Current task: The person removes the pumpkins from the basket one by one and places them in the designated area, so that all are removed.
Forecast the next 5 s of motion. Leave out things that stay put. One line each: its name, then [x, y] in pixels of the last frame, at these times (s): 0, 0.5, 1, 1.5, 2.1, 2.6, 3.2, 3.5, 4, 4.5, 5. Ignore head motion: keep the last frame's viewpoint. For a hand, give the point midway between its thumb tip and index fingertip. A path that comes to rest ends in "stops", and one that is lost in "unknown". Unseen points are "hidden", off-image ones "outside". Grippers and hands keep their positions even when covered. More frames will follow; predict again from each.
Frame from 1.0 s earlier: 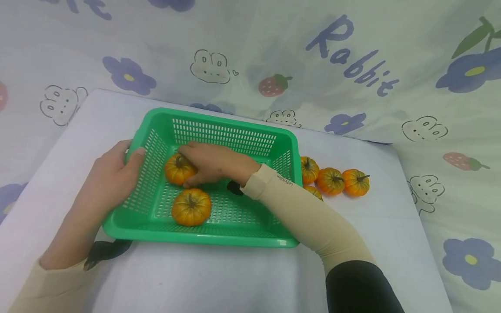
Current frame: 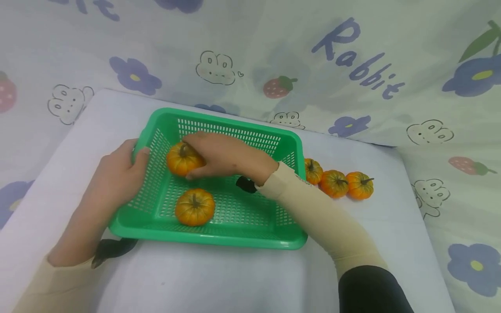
small orange pumpkin: [185, 160] [218, 184] [311, 203] [346, 208] [348, 215] [343, 213] [343, 210] stops
right hand: [177, 160] [212, 186] [305, 203] [341, 210] [343, 214] [341, 214] [339, 212] [339, 209] [337, 207] [340, 207] [341, 203]

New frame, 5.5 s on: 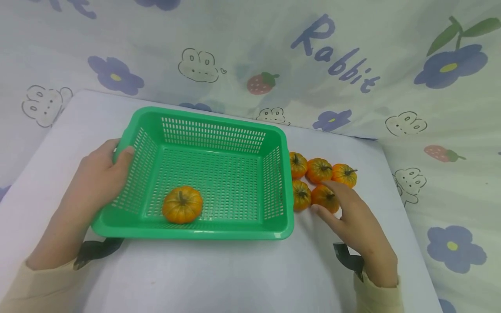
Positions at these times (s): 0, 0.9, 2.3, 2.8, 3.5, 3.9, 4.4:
right hand: [313, 197] [263, 212] [213, 204] [220, 188] [216, 168] [172, 169] [171, 193]

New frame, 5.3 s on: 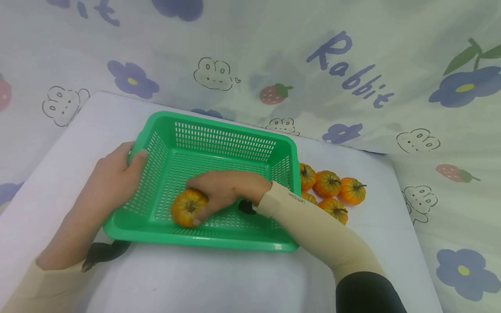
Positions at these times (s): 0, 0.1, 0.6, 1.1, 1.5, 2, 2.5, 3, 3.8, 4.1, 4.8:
small orange pumpkin: [189, 209] [189, 210] [188, 210] [191, 211] [192, 208] [193, 205] [193, 203] [193, 202] [195, 196] stops
right hand: [185, 212] [185, 212] [181, 213] [187, 218] [187, 214] [189, 213] [189, 210] [189, 209] [191, 204] stops

